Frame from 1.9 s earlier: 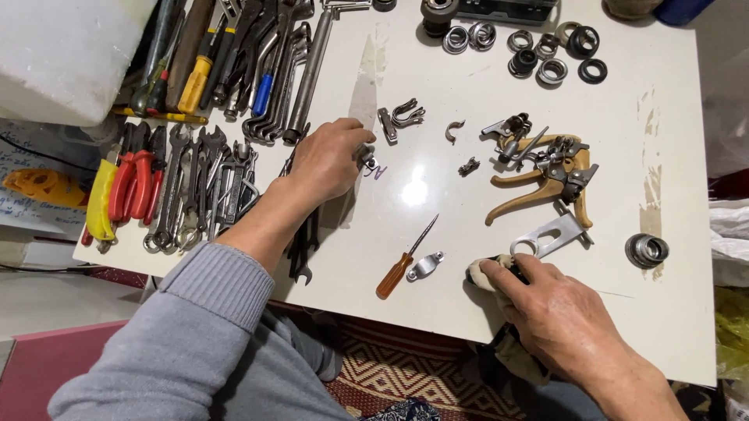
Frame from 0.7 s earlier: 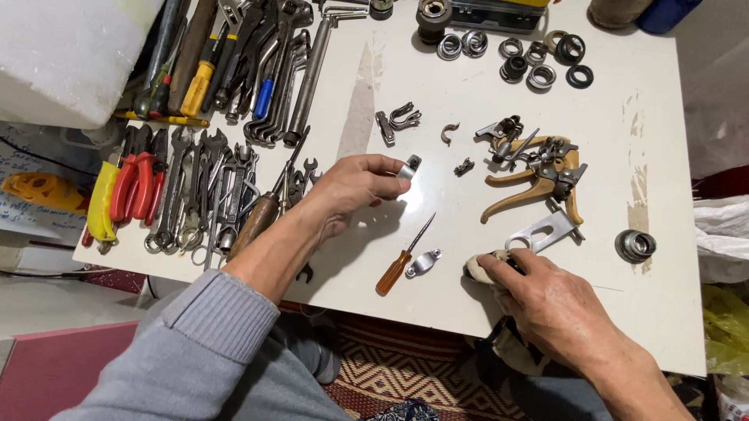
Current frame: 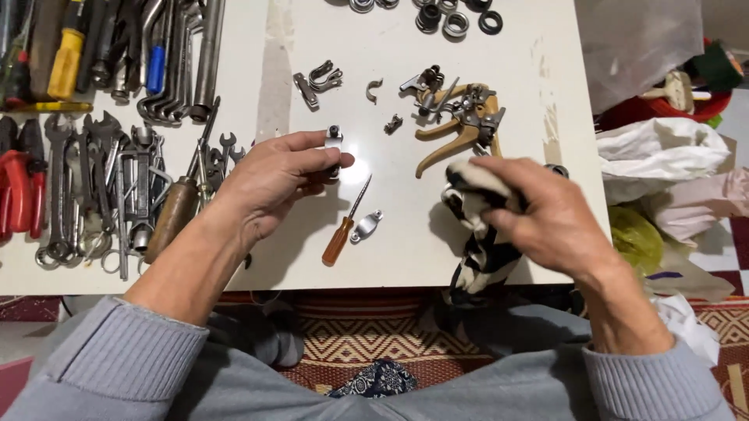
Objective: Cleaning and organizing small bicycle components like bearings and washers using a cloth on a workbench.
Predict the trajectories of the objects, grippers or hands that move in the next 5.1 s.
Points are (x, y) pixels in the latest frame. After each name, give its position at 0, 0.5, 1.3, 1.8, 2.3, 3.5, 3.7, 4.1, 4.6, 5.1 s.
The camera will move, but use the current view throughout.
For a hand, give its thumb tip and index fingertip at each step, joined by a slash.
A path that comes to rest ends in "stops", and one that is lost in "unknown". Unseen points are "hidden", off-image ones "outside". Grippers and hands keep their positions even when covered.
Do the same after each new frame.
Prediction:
small silver metal clamp: (334, 147) (402, 187) (398, 175) (395, 167) (371, 158) (403, 174) (393, 211) (411, 177) (406, 179) (394, 201)
black and cream striped cloth: (480, 225) (446, 225) (407, 226) (387, 233) (375, 234) (396, 233) (407, 231) (403, 227) (398, 234) (405, 231)
left hand: (338, 157)/(338, 138) (404, 208)/(405, 181) (405, 217)/(407, 198) (400, 193)/(400, 168) (381, 173)/(374, 160) (387, 180)/(404, 172) (391, 185)/(410, 177) (398, 188)/(411, 180) (390, 191)/(408, 181) (385, 188)/(406, 180)
right hand: (487, 215)/(469, 158) (437, 212)/(445, 140) (423, 199)/(403, 165) (415, 214)/(398, 183) (400, 211)/(383, 191) (413, 208)/(402, 190) (430, 197)/(419, 171) (422, 201)/(412, 181) (425, 215)/(403, 194) (429, 200)/(414, 179)

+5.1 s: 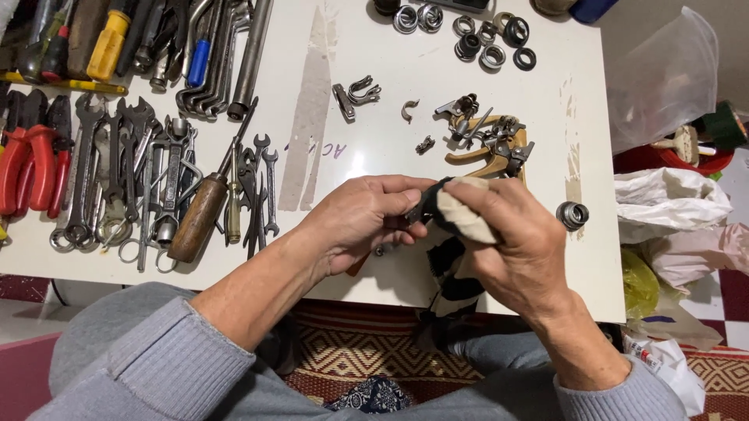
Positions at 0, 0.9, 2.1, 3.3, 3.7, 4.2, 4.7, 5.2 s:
small silver metal clamp: (419, 208) (425, 196) (399, 162) (160, 16) outside outside outside outside
black and cream striped cloth: (460, 237) (467, 237) (463, 259) (428, 264) stops
large wooden-handled screwdriver: (214, 181) (214, 181) (214, 181) (214, 181) (214, 181) (214, 181) (203, 172) (164, 153)
left hand: (414, 194)/(431, 189) (410, 188)/(427, 181) (402, 176)/(400, 152) (164, 27)/(174, 0) outside outside outside outside
right hand: (459, 211)/(449, 189) (468, 211)/(463, 182) (460, 247)/(450, 211) (333, 276)/(327, 262) (275, 296)/(267, 279) (202, 241)/(138, 219) (164, 245)/(168, 234) (120, 203)/(114, 195)

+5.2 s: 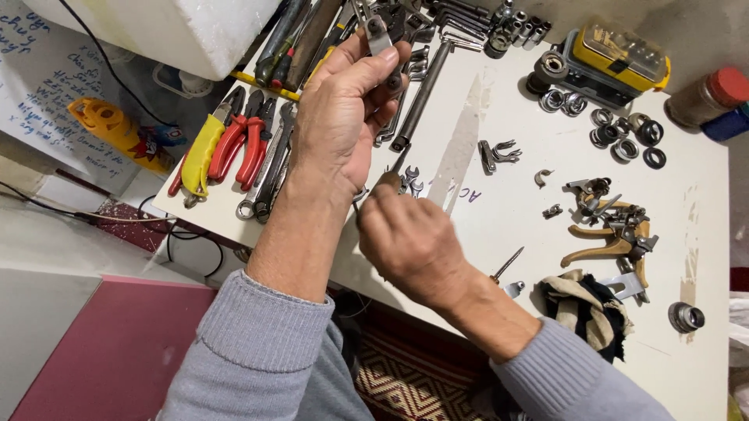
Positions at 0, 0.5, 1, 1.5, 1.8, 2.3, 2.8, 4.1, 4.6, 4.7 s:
small silver metal clamp: (380, 44) (443, 96) (500, 146) (511, 152) (518, 153) (517, 157) (513, 161) (525, 183) (517, 186) (518, 186)
large wooden-handled screwdriver: (390, 180) (599, 163) (545, 257) (578, 274) (576, 280) (583, 284) (591, 295) (600, 301) stops
left hand: (384, 60)/(387, 35) (452, 112)/(446, 84) (497, 168)/(507, 137) (514, 173)/(513, 140) (516, 159)/(518, 139) (533, 166)/(532, 157) (522, 171)/(522, 155) (518, 199)/(534, 172) (511, 198)/(526, 171) (512, 199)/(527, 171)
right hand: (367, 209)/(371, 203) (725, 217)/(738, 221) (624, 334)/(584, 284) (611, 331)/(599, 294) (604, 336)/(599, 301) (603, 344)/(618, 303) (609, 351)/(634, 309) (620, 356)/(649, 319) (614, 357)/(642, 319) (614, 358)/(640, 320)

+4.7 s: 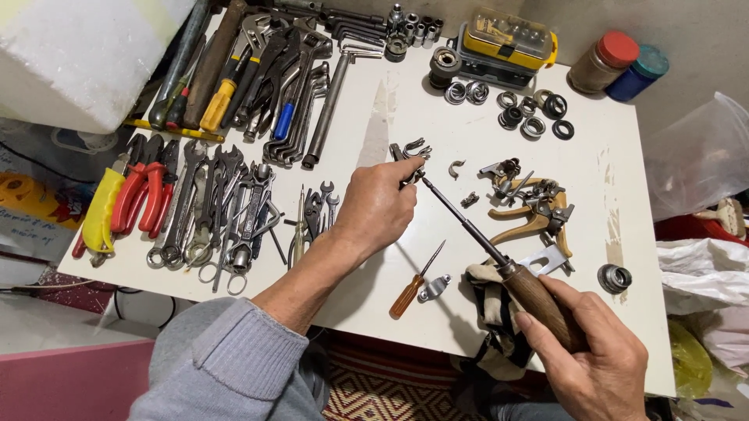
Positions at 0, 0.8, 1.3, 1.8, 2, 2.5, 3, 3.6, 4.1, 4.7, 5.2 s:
small silver metal clamp: (412, 177) (411, 177) (414, 177) (425, 177) (425, 176) (421, 177) (426, 180) (428, 181) (434, 183) stops
large wooden-handled screwdriver: (510, 270) (511, 272) (508, 272) (513, 280) (512, 283) (507, 288) (511, 288) (512, 290) (512, 293) (510, 303) (508, 300)
left hand: (407, 190)/(419, 160) (412, 188)/(419, 167) (418, 187)/(425, 164) (419, 174)/(432, 169) (419, 173)/(431, 165) (419, 171)/(424, 165) (422, 173)/(427, 167) (422, 175)/(427, 168) (429, 178)/(435, 173) stops
right hand: (523, 324)/(541, 281) (528, 328)/(543, 284) (521, 325)/(539, 283) (532, 330)/(537, 320) (553, 308)/(510, 318) (550, 312)/(520, 343) (541, 320)/(510, 307) (527, 335)/(524, 326) (516, 337)/(520, 310) (521, 344)/(518, 339) (513, 339)/(506, 323)

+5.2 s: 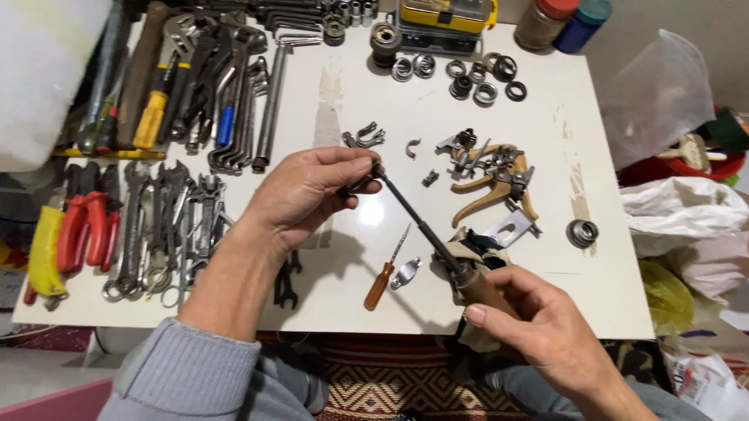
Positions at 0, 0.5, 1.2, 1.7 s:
left hand: (365, 165)/(374, 159) (367, 170)/(375, 158) (375, 183)/(385, 167) (372, 182)/(383, 165)
right hand: (473, 314)/(467, 298) (499, 294)/(468, 276) (469, 318)/(461, 278) (481, 304)/(463, 291)

